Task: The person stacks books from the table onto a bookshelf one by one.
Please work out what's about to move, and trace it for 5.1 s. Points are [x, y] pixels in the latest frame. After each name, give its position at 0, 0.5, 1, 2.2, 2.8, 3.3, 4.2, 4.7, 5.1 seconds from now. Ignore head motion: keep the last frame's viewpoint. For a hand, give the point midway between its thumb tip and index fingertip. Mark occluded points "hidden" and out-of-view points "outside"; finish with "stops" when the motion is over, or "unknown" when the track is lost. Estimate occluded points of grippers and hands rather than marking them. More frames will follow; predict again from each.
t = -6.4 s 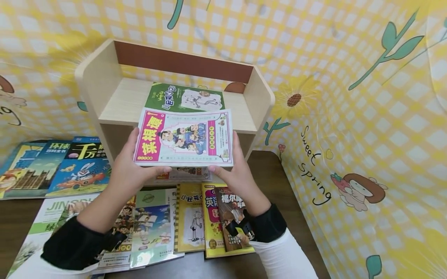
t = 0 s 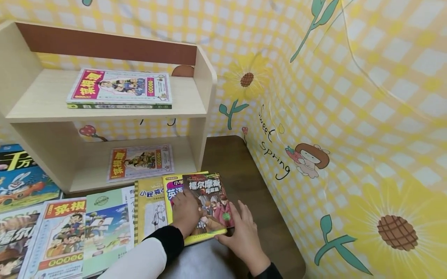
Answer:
brown Sherlock Holmes book: [208, 205] [211, 203] [212, 202] [191, 208] [155, 196] [143, 190] [141, 208] [137, 216] [136, 208]
left hand: [189, 200] [186, 202] [186, 203] [168, 200] [135, 199] [122, 197] [101, 194] [102, 204] [101, 202]
right hand: [216, 218] [218, 220] [220, 220] [216, 210] [178, 193] [165, 191] [167, 194] [167, 193] [166, 186]

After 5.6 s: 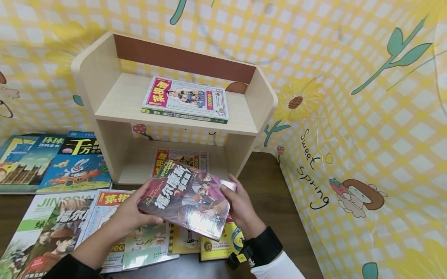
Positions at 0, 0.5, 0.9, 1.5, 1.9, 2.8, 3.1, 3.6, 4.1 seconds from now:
brown Sherlock Holmes book: [185, 198] [183, 190] [177, 184] [175, 175] [176, 175] [180, 172] [182, 169] [181, 166] [181, 165]
left hand: [153, 195] [149, 192] [144, 190] [146, 182] [148, 180] [158, 179] [159, 176] stops
right hand: [219, 179] [208, 186] [199, 194] [197, 184] [194, 181] [194, 181] [196, 179] [197, 174] [199, 172]

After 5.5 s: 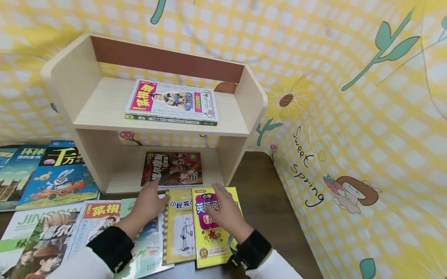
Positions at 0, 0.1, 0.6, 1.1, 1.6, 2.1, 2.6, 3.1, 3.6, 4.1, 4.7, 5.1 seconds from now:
yellow and pink English reading book: [217, 226] [217, 226] [224, 228] [227, 229] [228, 229] [227, 229] [222, 231] [200, 227] [191, 231] [189, 231] [180, 242] [179, 240]
left hand: [158, 188] [166, 193] [195, 218] [199, 221] [199, 219] [203, 214] [194, 214] [172, 213] [160, 210] [147, 209] [141, 220] [142, 220]
right hand: [202, 194] [206, 201] [224, 221] [228, 230] [233, 234] [238, 230] [235, 221] [220, 216] [214, 208] [211, 203] [203, 205] [201, 201]

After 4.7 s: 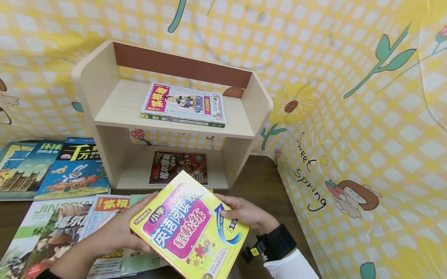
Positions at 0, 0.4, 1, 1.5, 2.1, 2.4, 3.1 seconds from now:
yellow and pink English reading book: [191, 227] [190, 223] [191, 197] [187, 165] [186, 129] [183, 115] [187, 97]
left hand: [151, 212] [152, 212] [145, 196] [144, 180] [143, 138] [145, 120] [154, 97]
right hand: [208, 202] [207, 198] [236, 167] [238, 172] [223, 147] [215, 131] [211, 112]

